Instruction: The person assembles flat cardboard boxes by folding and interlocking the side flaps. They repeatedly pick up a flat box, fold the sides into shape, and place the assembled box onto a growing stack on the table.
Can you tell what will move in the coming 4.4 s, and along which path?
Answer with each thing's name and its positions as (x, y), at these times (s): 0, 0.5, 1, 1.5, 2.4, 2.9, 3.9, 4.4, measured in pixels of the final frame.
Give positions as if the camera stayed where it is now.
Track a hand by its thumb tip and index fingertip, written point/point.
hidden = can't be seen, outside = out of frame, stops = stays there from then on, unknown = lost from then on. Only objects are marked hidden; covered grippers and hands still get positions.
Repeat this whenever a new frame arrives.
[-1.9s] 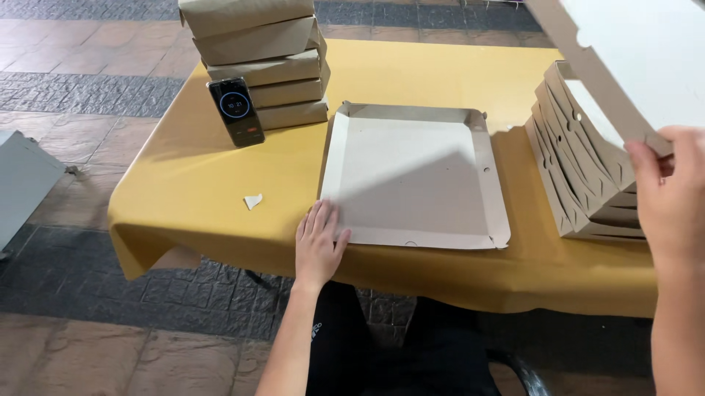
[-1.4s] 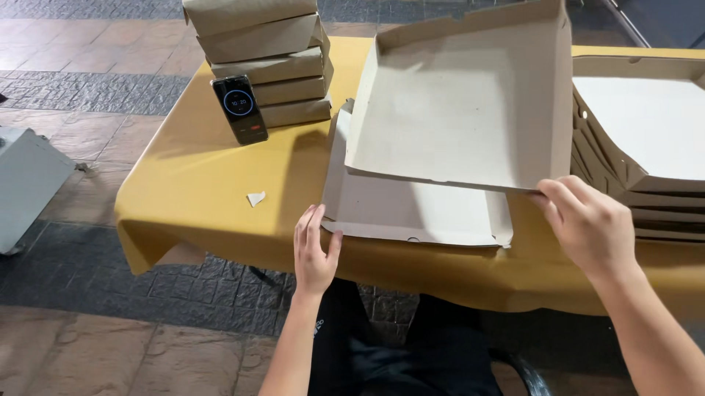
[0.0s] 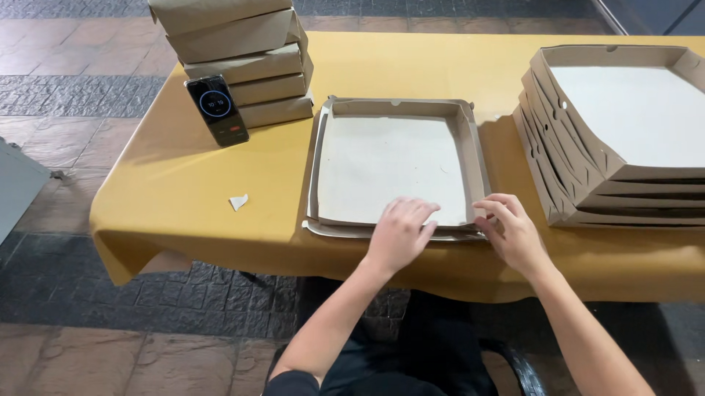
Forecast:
brown cardboard box tray with white inside: (394, 167) (397, 167) (395, 167) (393, 171) (391, 174) (391, 182) (412, 182) (383, 188)
left hand: (437, 225)/(438, 210) (467, 224)/(469, 219) (461, 220)/(466, 214) (355, 199)/(360, 193) (317, 205)/(318, 210) (309, 188)/(315, 191) (325, 238)/(326, 245) (384, 280)/(383, 276)
right hand: (475, 222)/(475, 207) (481, 218)/(479, 202) (494, 219)/(485, 204) (437, 209)/(426, 198) (329, 228)/(328, 221) (344, 249)/(332, 245) (533, 231)/(523, 216) (510, 199)/(508, 192)

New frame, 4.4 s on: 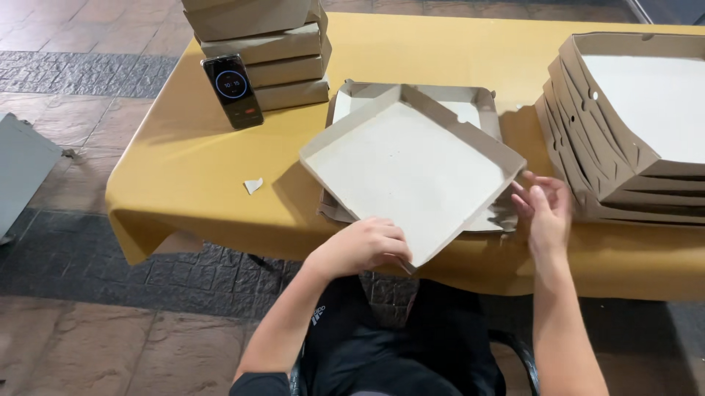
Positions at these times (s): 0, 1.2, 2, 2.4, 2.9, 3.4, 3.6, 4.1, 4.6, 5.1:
brown cardboard box tray with white inside: (410, 174) (416, 150) (413, 151) (414, 154) (415, 154) (416, 155) (414, 156) (416, 155) stops
brown cardboard box tray with white inside: (654, 103) (654, 103) (654, 103) (654, 103) (654, 103) (654, 103) (654, 103) (654, 103) (654, 103) outside
left hand: (407, 267)/(406, 263) (490, 211)/(489, 205) (414, 190)/(413, 188) (333, 189)/(336, 192) (341, 188)/(336, 188) (371, 200)/(357, 188) (374, 209)/(355, 194) (386, 222)/(359, 191) stops
right hand: (538, 189)/(536, 182) (504, 202)/(511, 177) (476, 199)/(478, 181) (362, 215)/(356, 197) (353, 208)/(344, 202) (423, 202)/(424, 187) (459, 210)/(467, 190) (467, 221)/(474, 199) (601, 176)/(630, 163) (631, 155)/(657, 149)

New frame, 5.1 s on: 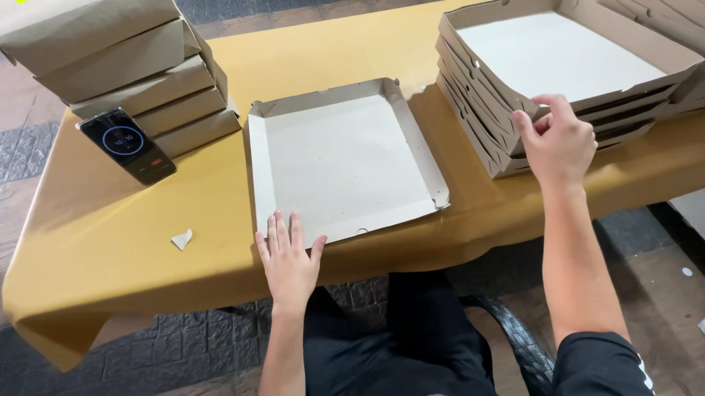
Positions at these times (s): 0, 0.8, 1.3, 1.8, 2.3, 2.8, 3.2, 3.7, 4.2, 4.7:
brown cardboard box tray with white inside: (560, 57) (488, 39) (342, 134) (332, 163) stops
left hand: (325, 238)/(293, 212) (323, 238)/(293, 216) (323, 239)/(258, 208) (316, 243)/(288, 226) (315, 244)/(289, 220) (394, 214)/(394, 197) (422, 200)/(422, 190) (416, 197)/(420, 187) (360, 197)/(369, 186) (258, 214)/(270, 203)
right hand: (518, 114)/(536, 104) (514, 122)/(517, 124) (443, 179)/(443, 181) (422, 196)/(422, 194) (430, 186)/(429, 172) (427, 192)/(428, 176) (427, 194)/(426, 177) (435, 190)/(429, 174) (431, 190)/(426, 178) (362, 210)/(356, 202)

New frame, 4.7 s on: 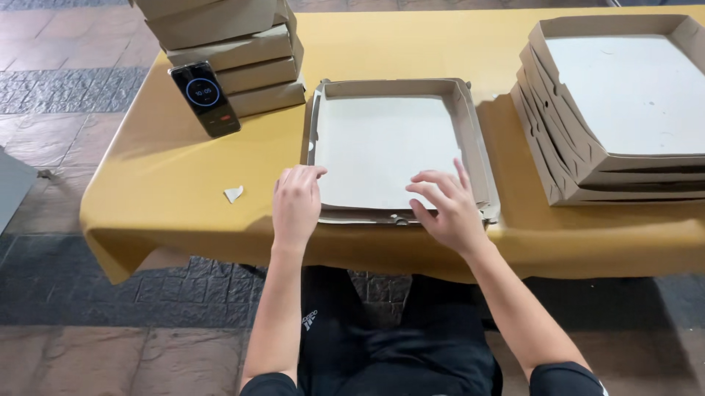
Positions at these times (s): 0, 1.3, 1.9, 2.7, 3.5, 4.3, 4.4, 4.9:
brown cardboard box tray with white inside: (392, 148) (391, 151) (391, 151) (416, 162) (403, 167) (393, 165) (392, 165) (390, 154)
left hand: (312, 180)/(325, 173) (321, 187)/(319, 184) (320, 175)/(320, 171) (303, 179)/(309, 184) (331, 234)/(335, 238) (430, 254)/(426, 252) (442, 251)/(437, 248) (471, 215)/(469, 211)
right hand: (413, 199)/(409, 190) (332, 208)/(320, 201) (336, 219)/(324, 215) (493, 236)/(484, 237) (524, 195)/(514, 178) (487, 183)/(485, 171) (485, 183)/(483, 172) (491, 180)/(484, 171)

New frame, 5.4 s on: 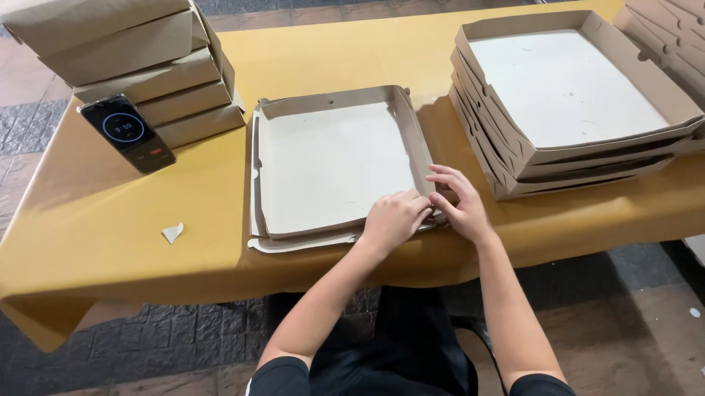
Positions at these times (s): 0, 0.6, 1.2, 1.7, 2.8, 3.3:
left hand: (425, 212)/(423, 207) (423, 204)/(425, 188) (422, 213)/(414, 208) (317, 210)/(316, 207) (267, 212)/(268, 216) (311, 215)/(304, 205)
right hand: (430, 193)/(427, 178) (429, 201)/(422, 183) (450, 203)/(430, 180) (428, 194)/(428, 181) (287, 244)/(278, 230) (321, 222)/(319, 204)

